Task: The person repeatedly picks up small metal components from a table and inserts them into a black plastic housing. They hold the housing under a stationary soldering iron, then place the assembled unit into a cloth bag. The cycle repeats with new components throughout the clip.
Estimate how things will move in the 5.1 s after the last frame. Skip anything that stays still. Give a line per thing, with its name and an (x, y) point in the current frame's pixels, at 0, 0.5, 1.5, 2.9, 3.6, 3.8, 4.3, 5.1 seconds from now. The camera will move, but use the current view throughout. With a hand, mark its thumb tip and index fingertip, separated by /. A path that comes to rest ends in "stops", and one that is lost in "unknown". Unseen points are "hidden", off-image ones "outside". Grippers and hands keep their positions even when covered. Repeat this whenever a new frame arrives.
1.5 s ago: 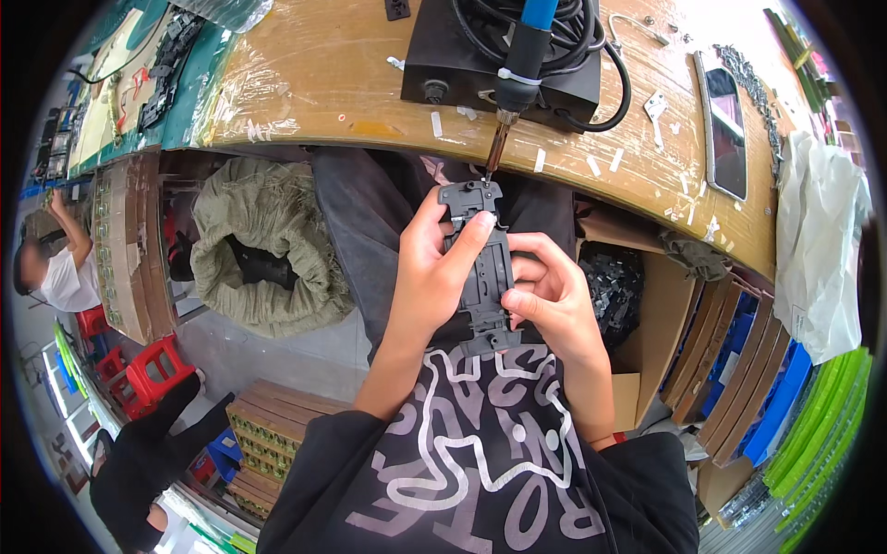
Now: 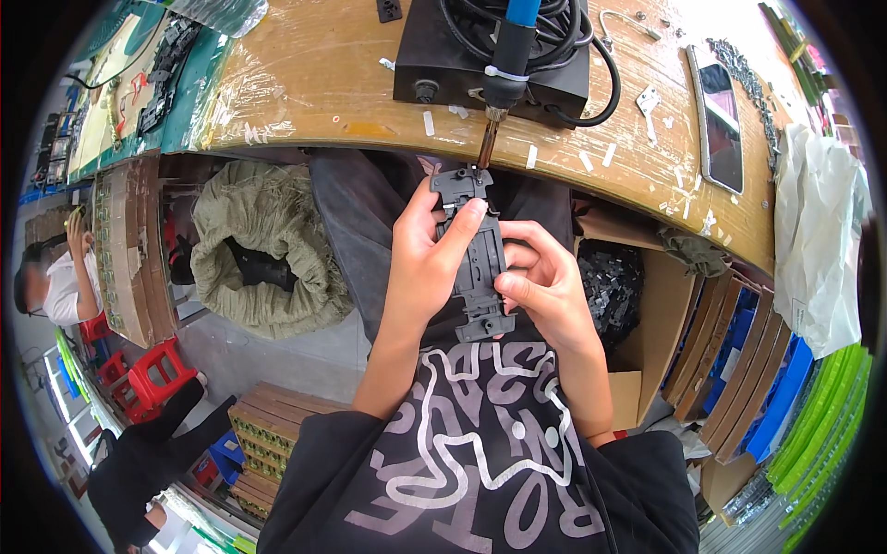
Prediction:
left hand: (478, 203)/(474, 193) (481, 203)/(476, 188) (481, 211)/(477, 197) (464, 218)/(465, 212) (272, 268)/(272, 269) (294, 251)/(293, 251) (314, 246)/(305, 238) (279, 280)/(273, 278)
right hand: (498, 277)/(491, 231) (502, 275)/(492, 228) (497, 279)/(493, 234) (477, 276)/(475, 248) (585, 296)/(591, 295) (593, 301)/(597, 302) (734, 270)/(733, 250) (723, 89)/(719, 73)

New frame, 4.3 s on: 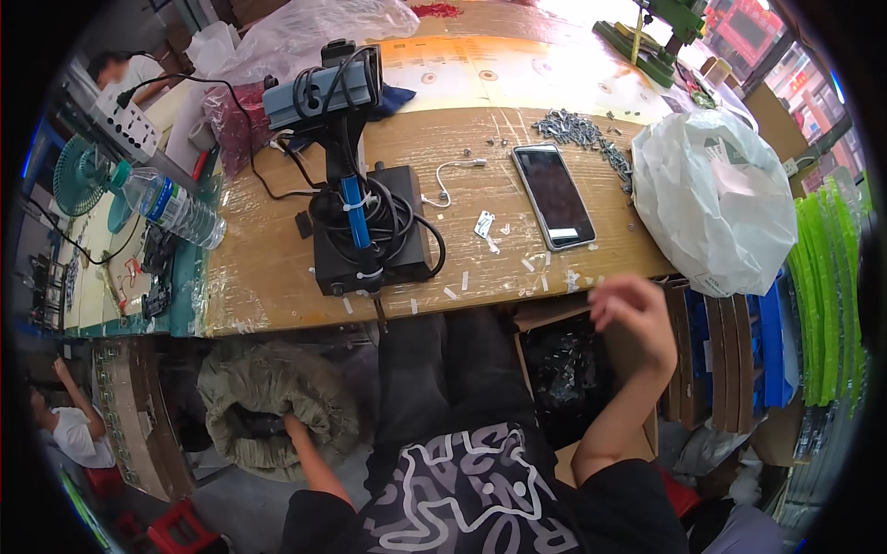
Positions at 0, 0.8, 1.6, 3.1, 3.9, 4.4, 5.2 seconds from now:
black plastic housing: hidden (268, 417) (255, 418) (468, 341) (489, 343) (488, 395) (328, 405)
small metal component: hidden hidden hidden (493, 283) (503, 301) hidden hidden
left hand: (305, 402)/(296, 397) (282, 431)/(277, 430) (241, 425)/(242, 415) (451, 371)/(483, 320) (483, 378)/(489, 352) (470, 389)/(499, 386) (320, 384)/(316, 365)
right hand: (614, 300)/(609, 286) (572, 157)/(564, 146) (575, 155)/(573, 152) (496, 288)/(505, 268) (509, 302)/(524, 292) (521, 389)/(534, 379) (554, 281)/(555, 254)

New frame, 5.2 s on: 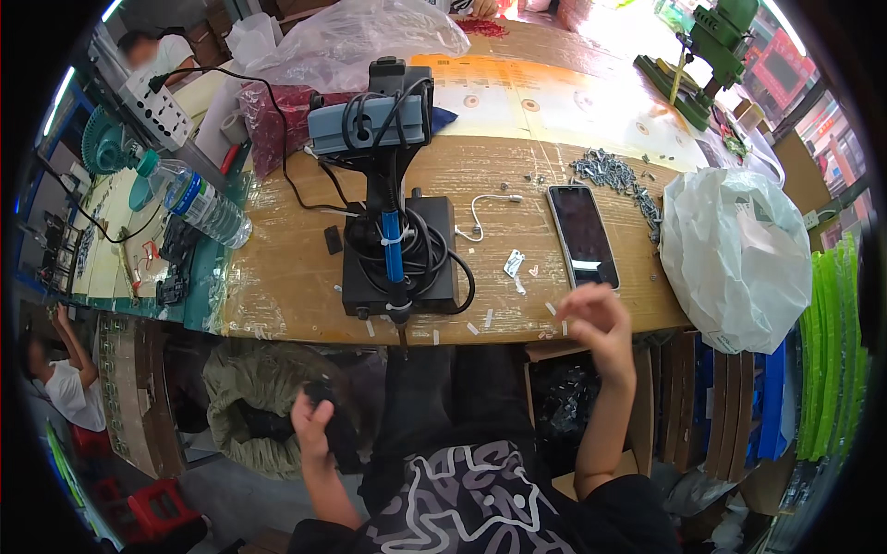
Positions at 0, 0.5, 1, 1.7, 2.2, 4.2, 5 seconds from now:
black plastic housing: (334, 422) (285, 332) (289, 329) (318, 377) (403, 404) (413, 402) (411, 402)
left hand: (328, 402)/(326, 382) (267, 311)/(261, 302) (272, 305)/(266, 297) (307, 354)/(300, 341) (401, 379)/(394, 370) (414, 375)/(407, 366) (414, 376)/(407, 366)
right hand: (567, 328)/(572, 302) (599, 184)/(600, 172) (601, 190)/(598, 183) (614, 210)/(622, 195) (428, 421)/(424, 403) (435, 418)/(435, 401) (435, 418)/(435, 402)

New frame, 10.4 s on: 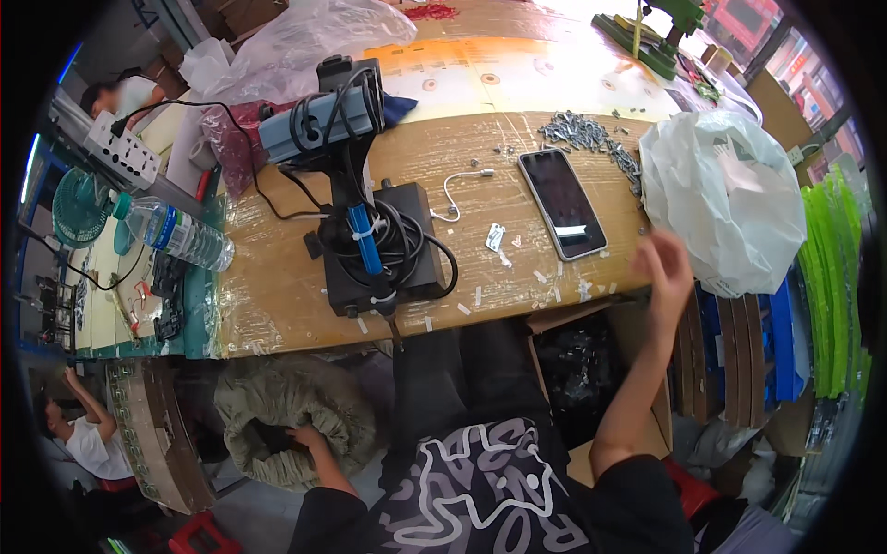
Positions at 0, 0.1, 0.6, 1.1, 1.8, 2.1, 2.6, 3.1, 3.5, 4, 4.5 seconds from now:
black plastic housing: hidden hidden hidden hidden hidden (295, 440) (384, 411) (401, 406) (405, 408) (411, 416) (432, 444)
small metal component: hidden hidden hidden hidden hidden hidden (505, 344) (477, 385) (466, 381) (472, 379) hidden
left hand: (306, 412)/(282, 419) (309, 410)/(288, 413) (326, 416)/(314, 409) (319, 425)/(314, 420) (327, 427)/(319, 425) (288, 443)/(283, 443) (377, 413)/(367, 393) (385, 400)/(370, 389) (380, 418)/(362, 417) (395, 433)/(373, 429) (441, 410)/(472, 409)
right hand: (644, 248)/(649, 235) (610, 172)/(611, 158) (577, 148)/(578, 144) (596, 142)/(595, 134) (595, 145)/(591, 136) (604, 139)/(602, 129) (500, 349)/(512, 330) (471, 395)/(487, 378) (462, 390)/(480, 376) (468, 382)/(486, 371) (478, 419)/(500, 393)

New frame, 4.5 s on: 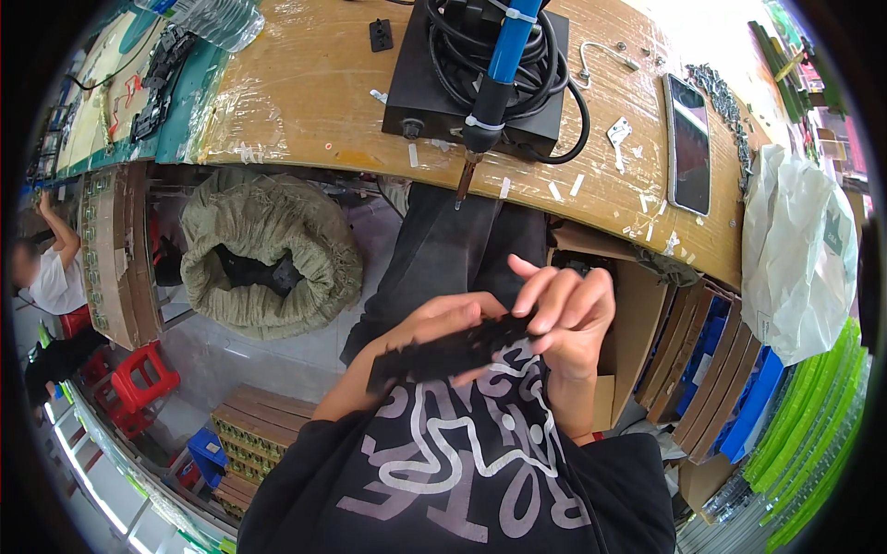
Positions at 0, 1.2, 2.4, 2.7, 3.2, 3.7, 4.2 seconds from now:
black plastic housing: (450, 352) (443, 279) (443, 272) (443, 274) (442, 273) (441, 271) (443, 280)
left hand: (476, 309)/(506, 318) (445, 239)/(444, 231) (443, 231)/(444, 221) (443, 233)/(444, 222) (444, 232)/(444, 223) (444, 230)/(443, 217) (443, 240)/(445, 228)
right hand: (533, 346)/(569, 321) (458, 305)/(464, 272) (456, 305)/(461, 264) (458, 308)/(462, 265) (457, 306)/(461, 262) (457, 303)/(461, 260) (458, 314)/(462, 271)

